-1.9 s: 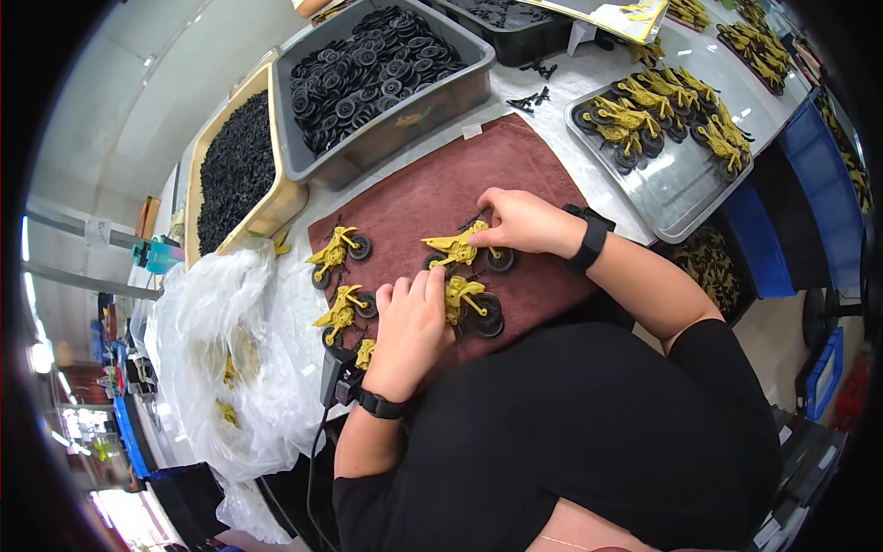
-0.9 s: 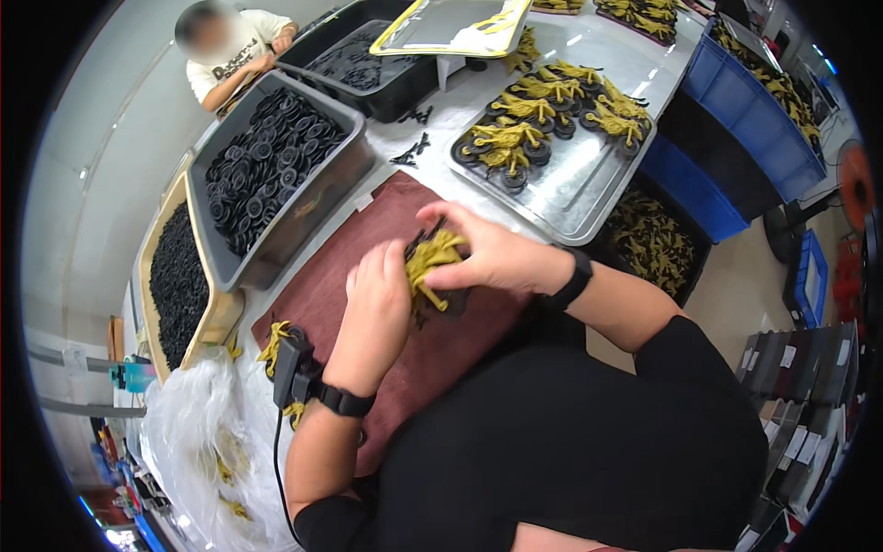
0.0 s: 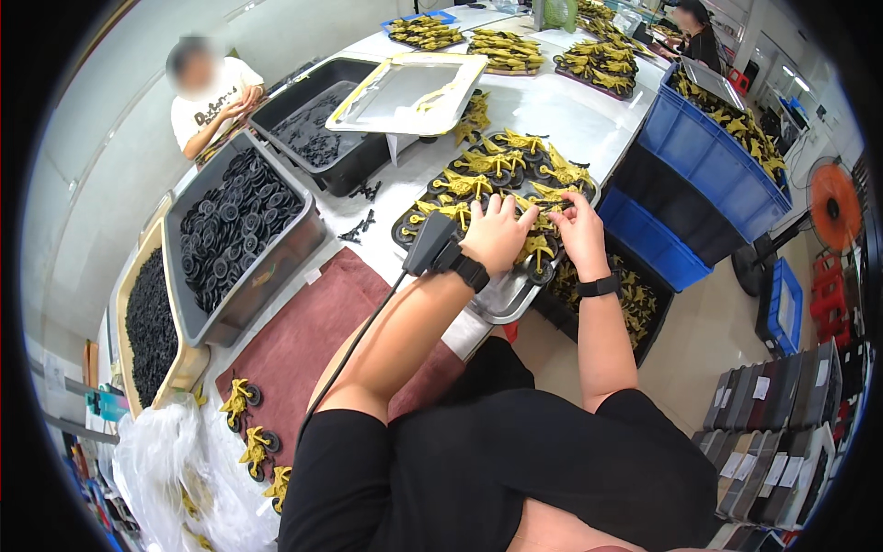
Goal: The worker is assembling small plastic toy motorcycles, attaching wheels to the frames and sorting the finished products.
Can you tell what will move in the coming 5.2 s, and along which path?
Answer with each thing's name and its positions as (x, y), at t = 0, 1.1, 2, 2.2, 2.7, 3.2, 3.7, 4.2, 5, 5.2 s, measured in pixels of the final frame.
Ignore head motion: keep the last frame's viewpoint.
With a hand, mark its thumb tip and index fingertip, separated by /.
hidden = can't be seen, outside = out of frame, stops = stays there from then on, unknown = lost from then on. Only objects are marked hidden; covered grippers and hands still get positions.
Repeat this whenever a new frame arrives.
stacked pair of yellow toy motorcycles: (534, 241) (519, 236) (512, 245) (512, 245) (512, 245) (512, 245) hidden hidden hidden hidden
yellow toy motorcycle: (237, 402) (237, 402) (237, 402) (238, 405) (366, 285) (499, 262) (518, 234) (510, 239) (512, 224) (512, 224)
yellow toy motorcycle: (257, 448) hidden (258, 438) (257, 453) (287, 475) (388, 358) (507, 275) (484, 267) stops
yellow toy motorcycle: (279, 487) (279, 487) (279, 487) (279, 487) (290, 483) (390, 373) (507, 286) (482, 275) (497, 280) (489, 280)
left hand: (502, 257)/(530, 206) (509, 274)/(518, 240) (279, 458)/(252, 428) (270, 469)/(240, 437) (297, 496)/(273, 461) (366, 379)/(369, 334) (480, 283)/(505, 250) (470, 295)/(469, 220) (502, 324)/(495, 261) (493, 311)/(468, 246)
right hand: (551, 215)/(563, 200) (571, 208)/(576, 198) (252, 381)/(245, 356) (247, 395)/(235, 361) (385, 291)/(393, 263) (514, 269)/(525, 247) (530, 260)/(534, 246) (532, 253)/(537, 233) (532, 233)/(543, 206) (533, 233)/(546, 203)

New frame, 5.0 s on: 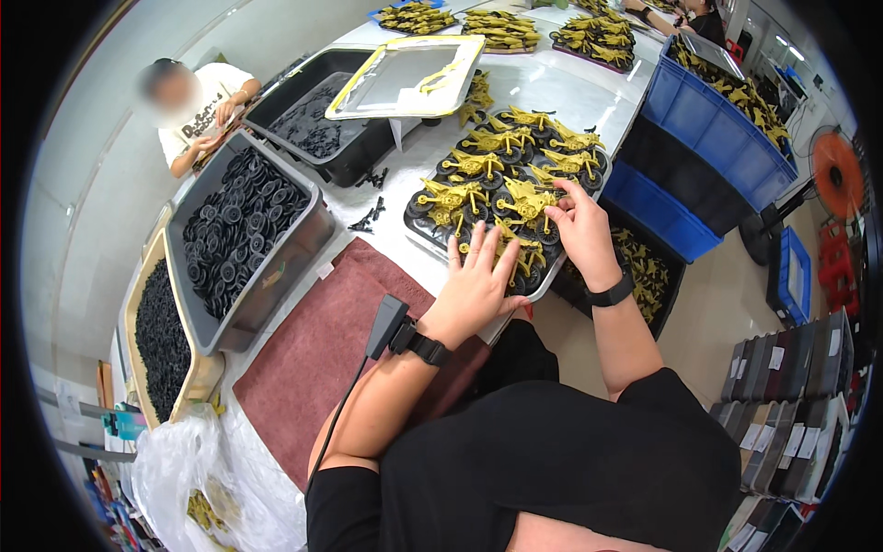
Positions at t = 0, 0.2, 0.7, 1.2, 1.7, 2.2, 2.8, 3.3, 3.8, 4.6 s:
yellow toy motorcycle: (527, 201) (527, 202) (530, 207) (529, 207) (495, 244) hidden hidden hidden hidden hidden
yellow toy motorcycle: (515, 248) (509, 248) (513, 247) (512, 249) (489, 263) hidden hidden hidden hidden hidden
yellow toy motorcycle: (517, 259) (509, 259) (513, 258) (515, 261) (495, 272) hidden hidden hidden hidden hidden
large translucent plastic bag: (207, 490) (207, 490) (207, 490) (207, 490) (207, 490) (206, 519) (202, 501) (211, 511) (202, 516) (202, 516)
left hand: (523, 304)/(513, 240) (514, 291)/(485, 226) (521, 298)/(493, 238) (529, 315)/(528, 241) (482, 371)/(481, 300) (232, 496)/(224, 493) (166, 487)/(164, 483) (236, 476)/(203, 474) (222, 484)/(203, 480) (224, 500)/(211, 497)
right hand: (548, 210)/(557, 182) (549, 210)/(560, 178) (544, 228)/(558, 198) (551, 228)/(564, 205) (521, 252)/(523, 227) (408, 347)/(388, 334) (403, 341)/(385, 332) (403, 343)/(388, 337) stops

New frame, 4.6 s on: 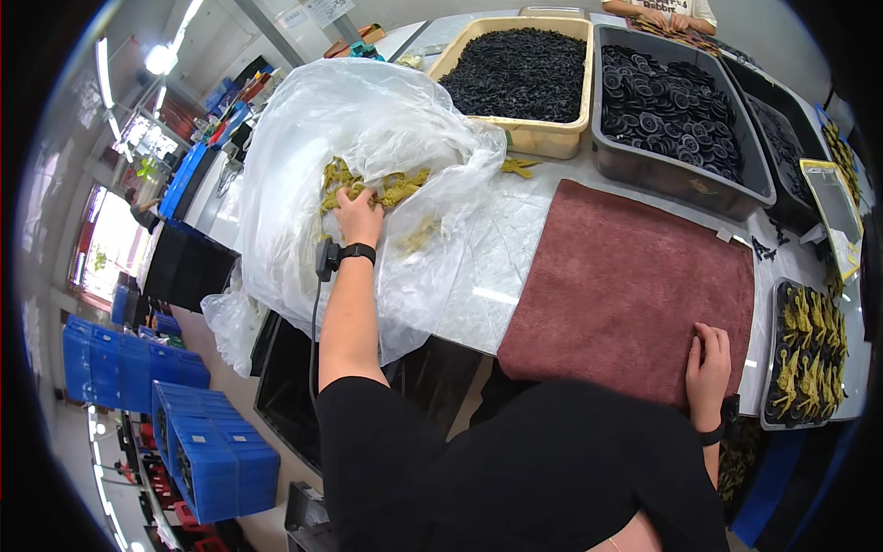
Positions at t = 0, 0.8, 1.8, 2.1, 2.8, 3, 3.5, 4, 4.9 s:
large translucent plastic bag: (362, 193) (362, 193) (369, 207) (367, 210) stops
bunch of yellow motorcycle frames: (355, 197) (495, 243) (488, 265) stops
yellow motorcycle frame: hidden (490, 229) (525, 200) stops
yellow motorcycle frame: hidden (485, 227) (517, 196) stops
yellow motorcycle frame: hidden hidden hidden hidden (415, 180) (424, 182) (396, 192) (443, 207) (484, 213)
yellow motorcycle frame: hidden hidden hidden hidden hidden hidden (390, 205) (441, 216) (467, 214)
left hand: (380, 209)/(372, 194) (510, 270)/(514, 249) (434, 258)/(409, 233) (407, 198)/(379, 190) (428, 190)/(408, 173) (423, 192)/(413, 174) (401, 210)/(385, 179) (446, 230)/(411, 172) (467, 227)/(457, 200)

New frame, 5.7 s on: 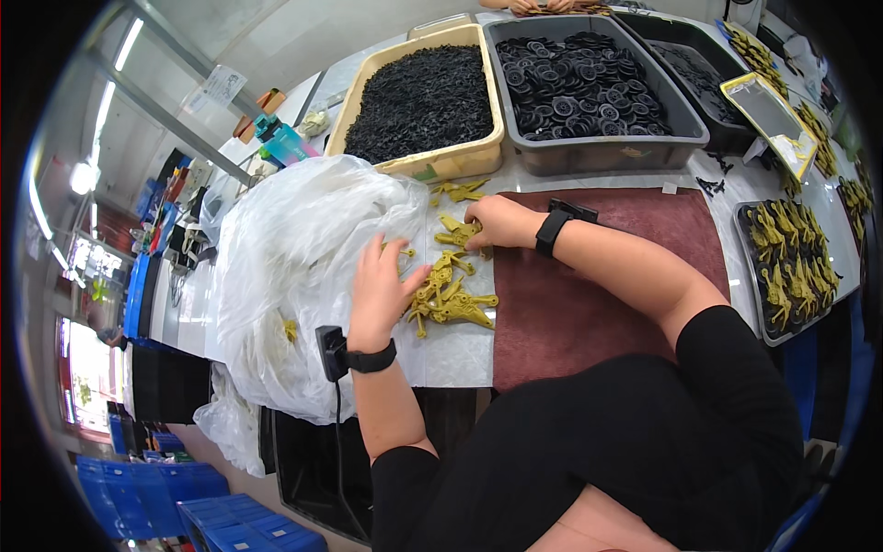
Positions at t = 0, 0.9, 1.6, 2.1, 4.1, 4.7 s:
bunch of yellow motorcycle frames: (457, 306) (457, 306) (457, 306) (457, 306) (466, 305) (481, 290)
yellow motorcycle frame: (464, 233) (508, 247) (515, 219) stops
yellow motorcycle frame: (455, 236) (496, 250) (529, 340) stops
yellow motorcycle frame: (446, 269) (446, 269) (446, 269) (454, 262) (608, 217) (617, 220)
left hand: (431, 274)/(408, 247) (527, 264)/(500, 213) (534, 353)/(539, 310) (456, 273)/(440, 257) (458, 301)/(449, 267) (456, 298)/(461, 271)
right hand: (469, 248)/(471, 222) (514, 246)/(514, 255) (538, 214)/(549, 220) (485, 252)/(482, 252) (630, 215)/(638, 188) (556, 261)/(551, 253)

